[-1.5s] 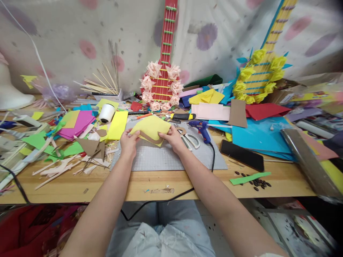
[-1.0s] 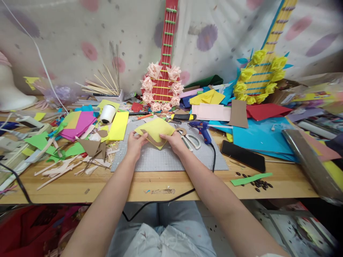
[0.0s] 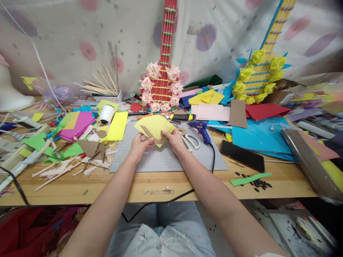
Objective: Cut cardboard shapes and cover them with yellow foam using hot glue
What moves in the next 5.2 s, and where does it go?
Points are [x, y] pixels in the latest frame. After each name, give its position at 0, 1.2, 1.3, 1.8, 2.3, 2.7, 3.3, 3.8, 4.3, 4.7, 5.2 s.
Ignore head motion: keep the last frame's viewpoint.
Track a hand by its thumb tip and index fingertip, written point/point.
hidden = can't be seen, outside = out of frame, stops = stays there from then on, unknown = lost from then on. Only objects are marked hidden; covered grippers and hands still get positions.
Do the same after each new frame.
yellow foam sheet with brown cardboard hook attached: [154, 129] [144, 124] [144, 124] [144, 124] [144, 125] [144, 124] [142, 124] [143, 124] [142, 123] [140, 122] [136, 122]
brown cardboard hook shape: [181, 130] [181, 130] [181, 130] [181, 130] [181, 130] [181, 130] [169, 128] [168, 125] [171, 114] [165, 130] [165, 130]
left hand: [155, 138]/[149, 133] [145, 133]/[136, 131] [145, 133]/[137, 132] [145, 134]/[136, 132] [145, 134]/[136, 132] [145, 133]/[135, 133] stops
right hand: [161, 131]/[164, 127] [160, 133]/[163, 135] [161, 132]/[165, 135] [160, 133]/[162, 134] [159, 133]/[160, 134] [163, 132]/[160, 129] [178, 128]/[175, 125] [169, 127]/[173, 127] [167, 124]/[172, 113] [162, 131]/[161, 128] [184, 142]/[186, 134]

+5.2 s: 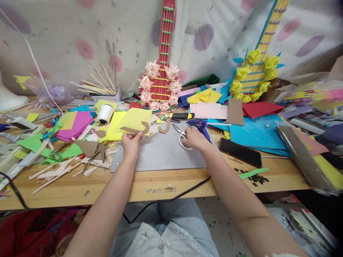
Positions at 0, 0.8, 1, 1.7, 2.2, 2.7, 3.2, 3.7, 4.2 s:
yellow foam sheet with brown cardboard hook attached: [137, 121] [137, 122] [143, 125] [142, 121] [138, 122] [140, 123] [139, 125] [140, 126] [143, 125]
white-handled scissors: [183, 136] [178, 133] [176, 136] [177, 136] [174, 137] [168, 134] [164, 135] [166, 134] [171, 135]
left hand: [143, 132]/[134, 131] [140, 131]/[134, 131] [140, 131]/[136, 130] [143, 131]/[141, 129] [139, 132]/[139, 129] [143, 132]/[141, 128] [144, 133]/[142, 130] [145, 133]/[144, 130] [147, 133]/[145, 131]
right hand: [184, 141]/[185, 133] [175, 136]/[178, 134] [175, 139]/[176, 137] [176, 139]/[177, 137] [167, 140]/[170, 139] [158, 134]/[162, 140] [155, 134]/[160, 141] [157, 134]/[161, 142] [163, 137]/[168, 142]

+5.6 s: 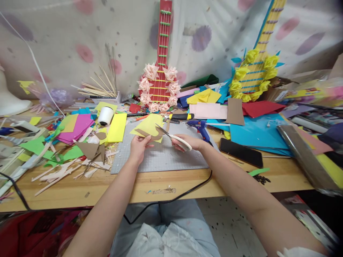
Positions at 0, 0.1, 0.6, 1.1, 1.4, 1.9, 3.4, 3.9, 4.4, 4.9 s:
right hand: [170, 140]/[174, 145] [170, 140]/[174, 144] [168, 140]/[174, 143] [171, 144]/[177, 146] [173, 144]/[177, 147] [170, 141]/[174, 146] [174, 145]/[181, 144] [172, 144]/[181, 144] [179, 147]/[185, 147] [176, 149]/[184, 149]

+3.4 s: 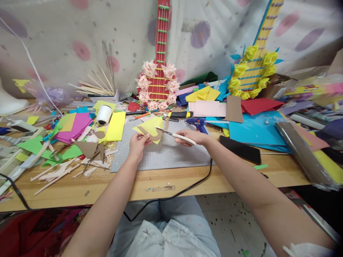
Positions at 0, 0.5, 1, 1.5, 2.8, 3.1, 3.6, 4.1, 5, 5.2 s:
yellow foam sheet with brown cardboard hook attached: [150, 128] [149, 128] [144, 124] [150, 123] [158, 130] [158, 130] [159, 132] [159, 125] [150, 128] [136, 121]
white-handled scissors: [176, 136] [175, 136] [179, 137] [177, 140] [174, 144] [174, 144] [175, 139] [177, 135] [180, 133] [173, 131]
left hand: [149, 134]/[145, 135] [150, 133]/[145, 135] [146, 132]/[141, 132] [146, 132]/[143, 127] [149, 133]/[145, 127] [149, 133]/[145, 127] [148, 132]/[145, 128] [147, 133]/[142, 128] [142, 133]/[139, 131] [138, 132]/[136, 128]
right hand: [173, 143]/[180, 142] [171, 142]/[180, 142] [178, 145]/[184, 145] [175, 147]/[183, 147] [173, 151]/[181, 149] [174, 152]/[181, 149] [172, 148]/[179, 145] [175, 142]/[180, 142] [173, 136]/[179, 137] [166, 134]/[171, 137]

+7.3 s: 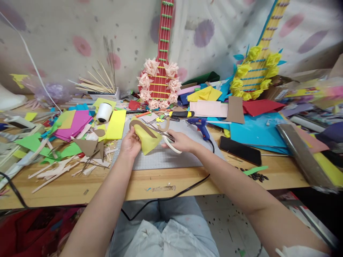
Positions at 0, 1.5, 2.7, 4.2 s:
yellow foam sheet with brown cardboard hook attached: [146, 136] [150, 139] [153, 141] [155, 142]
left hand: [134, 125]/[135, 126] [139, 129]/[142, 127] [143, 129]/[145, 127] [149, 130]/[147, 131]
right hand: [161, 147]/[163, 138] [158, 144]/[163, 139] [158, 143]/[161, 137] [165, 141]/[168, 142]

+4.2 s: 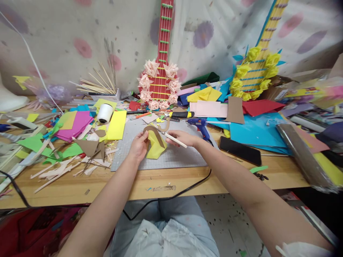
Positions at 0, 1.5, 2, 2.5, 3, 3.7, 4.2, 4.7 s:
yellow foam sheet with brown cardboard hook attached: [155, 143] [152, 143] [148, 145] [146, 145] [146, 146] [148, 147] [152, 144] [154, 144]
left hand: [149, 131]/[148, 131] [155, 130]/[151, 131] [154, 131]/[150, 132] [155, 130]/[150, 131] [155, 131]/[149, 132] [157, 134]/[152, 134] [154, 131]/[151, 132] [152, 130]/[152, 131]
right hand: [165, 141]/[169, 142] [169, 139]/[175, 139] [171, 141]/[176, 140] [170, 141]/[175, 140] [170, 142]/[174, 141] [170, 143]/[175, 141] [169, 143]/[173, 144] [167, 139]/[171, 142]

